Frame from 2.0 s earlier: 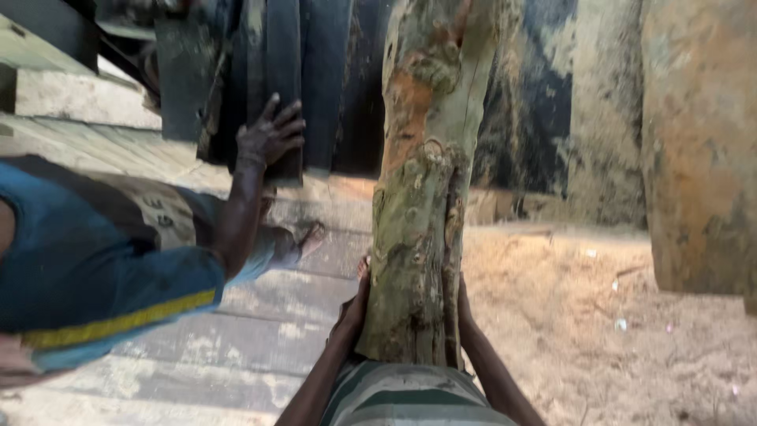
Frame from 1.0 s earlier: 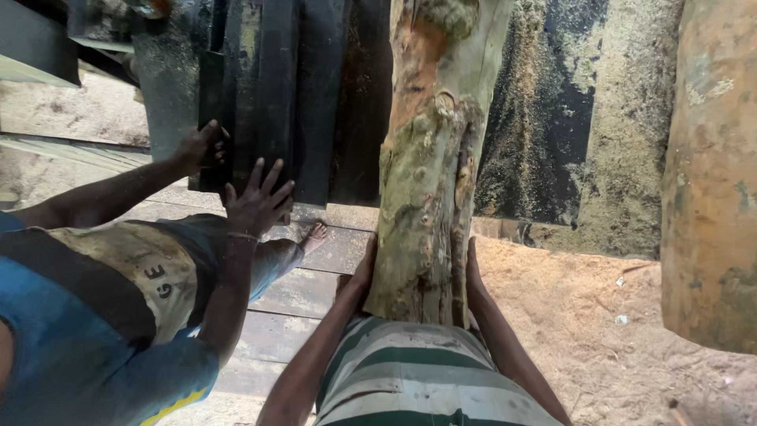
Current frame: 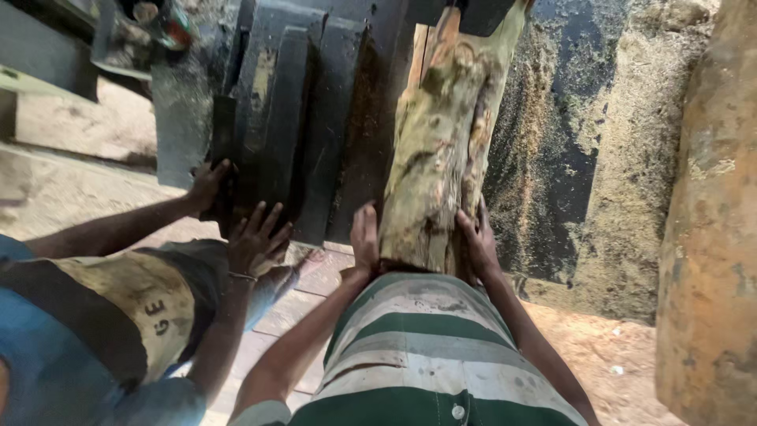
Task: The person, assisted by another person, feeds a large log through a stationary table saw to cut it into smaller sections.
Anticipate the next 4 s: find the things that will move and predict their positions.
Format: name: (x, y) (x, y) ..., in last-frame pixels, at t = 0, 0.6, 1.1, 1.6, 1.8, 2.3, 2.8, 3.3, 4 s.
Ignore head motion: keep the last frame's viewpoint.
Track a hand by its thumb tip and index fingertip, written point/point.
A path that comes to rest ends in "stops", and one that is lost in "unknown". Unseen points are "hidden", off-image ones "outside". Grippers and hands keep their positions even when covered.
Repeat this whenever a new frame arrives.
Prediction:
knotty greenish log: (447, 130) (445, 97) (456, 79) (438, 57) (476, 47) outside (479, 13) (499, 196) (538, 265)
long dark spacer strip: (282, 118) (282, 118) (282, 118) (282, 118) (282, 118) (282, 118) (282, 118) (369, 244) (388, 193)
left hand: (369, 210)/(373, 204) (366, 129)/(372, 124) (379, 84)/(384, 93) (369, 252)/(371, 242) (331, 308)/(331, 301) (353, 336)/(355, 336) (335, 364)/(340, 366) (390, 358)/(389, 357) (411, 365)/(407, 361)
right hand: (461, 218)/(485, 199) (473, 130)/(491, 121) (484, 95)/(487, 71) (481, 17)/outside outside outside (457, 34)/outside (496, 314)/(530, 297) (550, 346)/(530, 334)

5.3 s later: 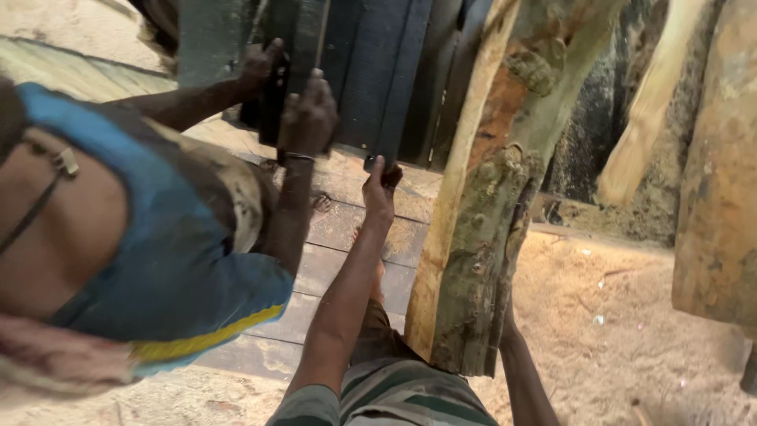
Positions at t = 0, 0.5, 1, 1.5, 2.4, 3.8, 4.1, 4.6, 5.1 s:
knotty greenish log: (497, 178) (488, 199) (434, 260) (435, 255) (416, 249) (431, 226) (450, 189) (527, 135) (568, 73)
long dark spacer strip: (402, 83) (391, 100) (391, 100) (385, 98) (387, 75) stops
left hand: (379, 159)/(387, 161) (413, 269)/(416, 282) (355, 345)/(352, 316) (366, 172)/(363, 179) (357, 290)/(338, 284) (354, 301)/(365, 312) (372, 267)/(378, 269) (455, 235)/(443, 197) (501, 158)/(479, 130)
right hand: (498, 270)/(468, 263) (509, 264)/(475, 253) (451, 330)/(415, 315) (449, 329)/(417, 316) (438, 312)/(406, 300) (448, 313)/(417, 296) (502, 249)/(483, 240) (574, 204)/(553, 186) (585, 210)/(555, 199)

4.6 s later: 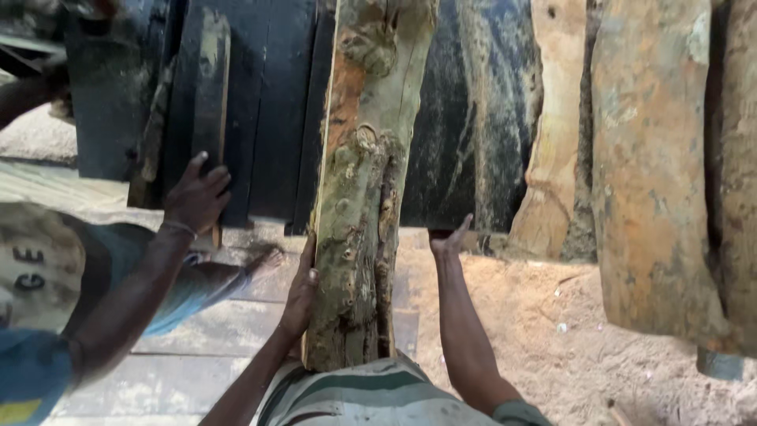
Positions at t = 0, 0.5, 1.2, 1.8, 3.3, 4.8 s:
knotty greenish log: (364, 172) (377, 114) (374, 73) (376, 36) outside (403, 173)
long dark spacer strip: (310, 124) (310, 124) (310, 124) (310, 124) (296, 117) (308, 120)
left hand: (311, 274)/(309, 238) (327, 200)/(325, 174) (322, 146)/(329, 129) (322, 62)/(334, 53) (276, 213)/(286, 215) (372, 245)/(389, 261)
right hand: (474, 214)/(456, 200) (484, 217)/(462, 211) (407, 145)/(411, 139) (416, 96)/(413, 91) (311, 153)/(323, 142) (365, 294)/(407, 264)

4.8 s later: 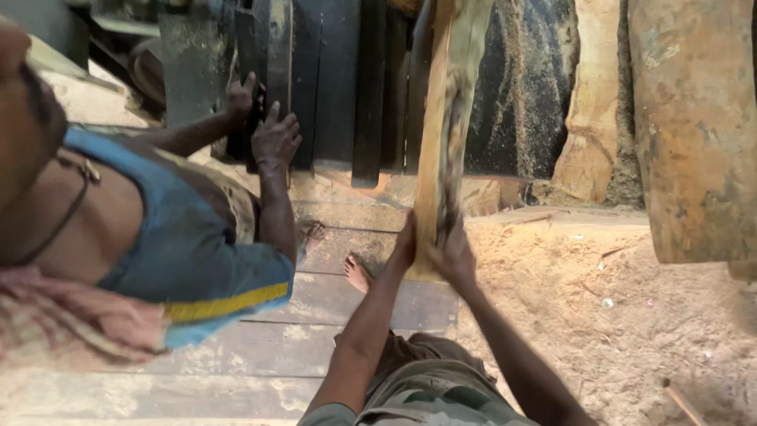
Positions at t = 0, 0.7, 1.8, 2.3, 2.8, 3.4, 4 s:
knotty greenish log: (447, 130) (362, 234) (398, 115) (408, 62) (387, 29) (391, 16) outside
left hand: (417, 204)/(431, 222) (311, 363)/(343, 357) (371, 217)/(378, 237) (379, 175)/(372, 166) (357, 107)/(360, 90) (357, 58)/(368, 53) outside
right hand: (424, 243)/(463, 211) (358, 244)/(384, 220) (397, 91)/(414, 90) (385, 167)/(418, 149) (356, 95)/(401, 89) (428, 119)/(446, 116) (440, 157)/(454, 152)

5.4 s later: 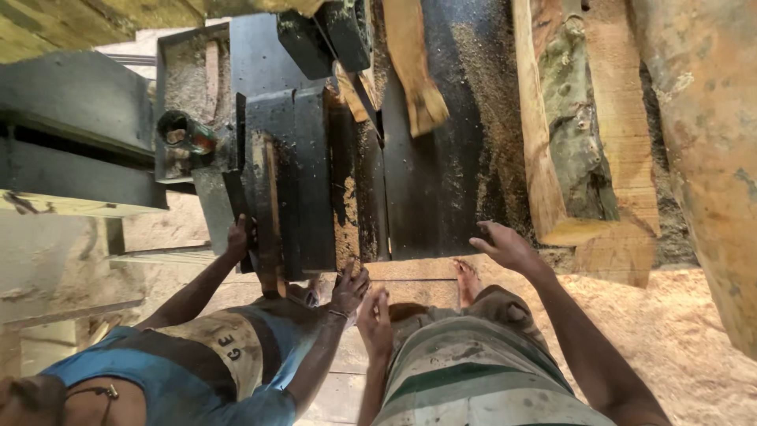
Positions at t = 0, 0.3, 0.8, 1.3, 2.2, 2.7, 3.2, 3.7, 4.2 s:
thin bark-backed wood slab: (410, 65) (435, 142) (466, 222) outside (479, 422) (455, 300) (448, 220) (405, 226) (389, 287)
left hand: (381, 293)/(383, 287) (384, 304)/(386, 297) (416, 331)/(414, 317) (507, 393)/(539, 397) (449, 365)/(463, 351) (444, 244)/(432, 228) (461, 180)/(421, 171) (413, 304)/(414, 291) (408, 370)/(411, 356)
right hand: (472, 240)/(482, 223) (481, 239)/(521, 216) (493, 339)/(493, 324) outside outside outside/(552, 411) (518, 327)/(535, 306) (459, 325)/(454, 316) (433, 381)/(455, 344)

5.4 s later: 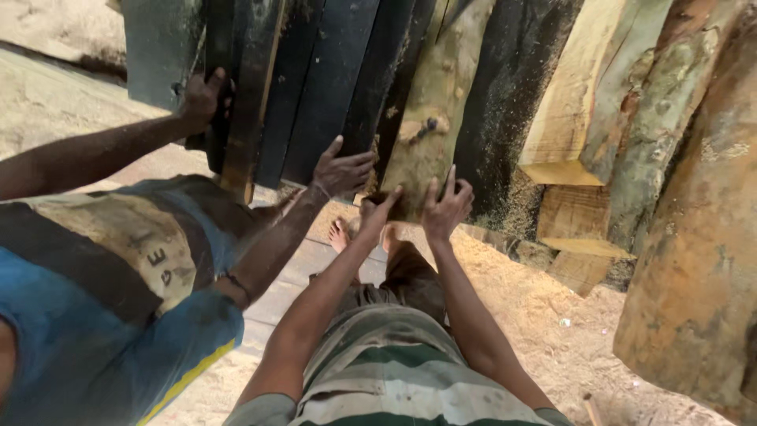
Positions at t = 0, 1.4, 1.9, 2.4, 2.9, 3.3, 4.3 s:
knotty greenish log: (591, 89) (591, 89) (591, 89) (591, 89) (591, 89) (591, 89) (563, 44)
thin bark-backed wood slab: (440, 106) hidden (487, 18) (439, 136) (379, 197) (390, 117) outside
left hand: (396, 193)/(389, 201) (319, 307)/(320, 312) (323, 300)/(319, 300) (358, 257)/(361, 251) (332, 290)/(343, 284) (357, 190)/(361, 198) (322, 270)/(324, 269)
right hand: (434, 183)/(454, 171) (392, 103)/(407, 75) (397, 182)/(407, 153) (392, 196)/(451, 175) (360, 283)/(382, 261) (394, 174)/(409, 156) (509, 73)/(578, 55)

